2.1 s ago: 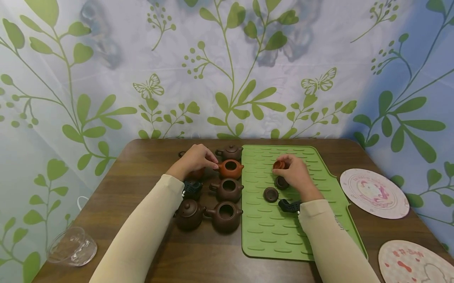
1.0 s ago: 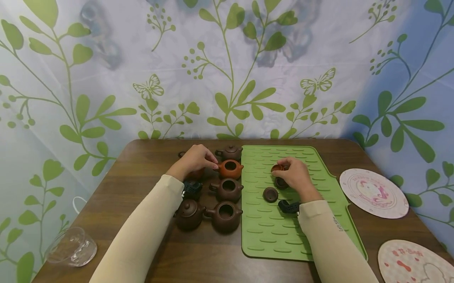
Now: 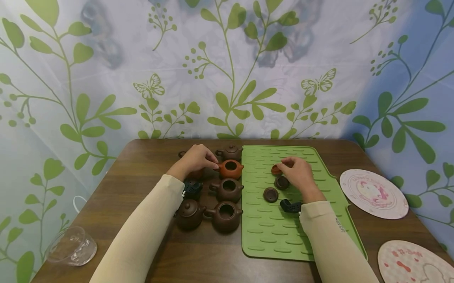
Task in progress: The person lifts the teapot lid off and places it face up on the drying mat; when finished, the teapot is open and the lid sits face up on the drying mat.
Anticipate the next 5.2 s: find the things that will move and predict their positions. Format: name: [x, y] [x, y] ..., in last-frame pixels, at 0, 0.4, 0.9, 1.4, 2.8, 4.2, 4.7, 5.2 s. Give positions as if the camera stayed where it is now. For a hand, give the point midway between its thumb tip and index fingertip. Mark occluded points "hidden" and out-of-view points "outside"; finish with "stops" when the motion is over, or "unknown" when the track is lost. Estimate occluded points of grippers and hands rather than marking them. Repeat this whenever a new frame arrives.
dark brown teapot lid: [231, 149] [231, 149] [231, 149] [231, 149] [231, 148] [231, 148] [234, 146] [248, 140]
left hand: [221, 167] [221, 166] [220, 166] [221, 161] [224, 152] stops
right hand: [283, 163] [283, 163] [278, 157] [266, 153] [232, 147] [234, 145] [237, 142] [252, 136]

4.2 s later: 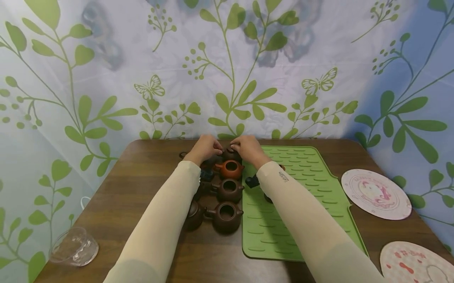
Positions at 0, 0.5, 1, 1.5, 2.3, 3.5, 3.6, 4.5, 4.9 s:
dark brown teapot lid: [231, 149] [234, 147] [249, 141] [265, 144] [297, 160] [298, 172] stops
right hand: [234, 146] [238, 143] [252, 137] [270, 138] [293, 158] [297, 171] [297, 171] [298, 165] [297, 163]

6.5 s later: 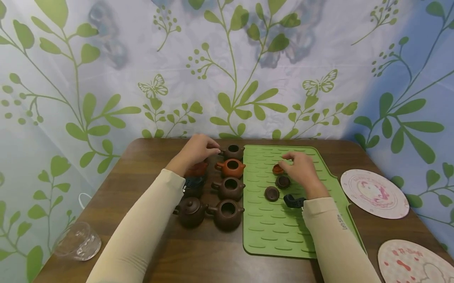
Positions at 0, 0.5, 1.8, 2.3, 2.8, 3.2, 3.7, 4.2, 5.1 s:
dark brown teapot lid: [190, 206] [190, 206] [190, 206] [189, 206] [188, 207] [188, 204] [194, 195] [225, 156] [264, 148]
left hand: [223, 151] [206, 166] [183, 208] stops
right hand: [284, 160] [257, 162] [189, 207] [190, 206] [189, 206] [188, 203] [195, 195] [222, 158] [263, 148]

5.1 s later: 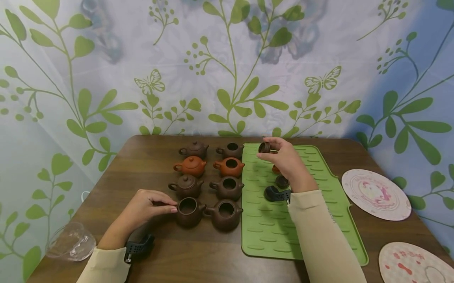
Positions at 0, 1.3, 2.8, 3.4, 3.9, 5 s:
dark brown teapot lid: [265, 148] [259, 168] stops
left hand: [180, 209] [180, 209] [180, 209] [180, 209] [176, 197] [177, 182]
right hand: [263, 147] [261, 167] [258, 162] [255, 160] [254, 160] [210, 169]

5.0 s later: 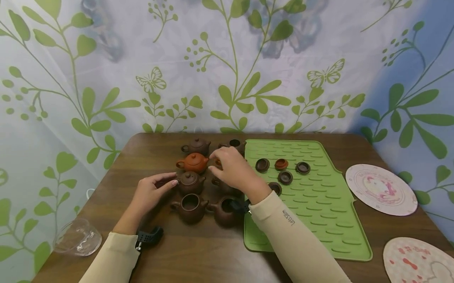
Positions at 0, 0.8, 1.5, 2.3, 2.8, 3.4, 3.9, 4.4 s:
dark brown teapot lid: [188, 178] [188, 178] [185, 179] [184, 178] [184, 177] [213, 163] [258, 149] [287, 156]
right hand: [212, 165] [186, 178] [188, 177] [187, 177] [185, 173] [209, 163] [257, 143] [287, 154]

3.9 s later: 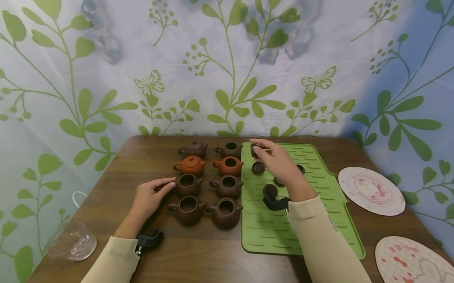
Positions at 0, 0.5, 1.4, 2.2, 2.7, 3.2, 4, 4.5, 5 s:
dark brown teapot lid: [255, 150] [283, 157] [298, 182] [301, 185] stops
left hand: [177, 182] [177, 182] [177, 182] [177, 182] [177, 182] [177, 182] [177, 181] [177, 179] [171, 167]
right hand: [254, 145] [283, 156] [301, 184] [304, 185] [306, 176] [301, 172] [292, 171] [279, 169] [258, 166]

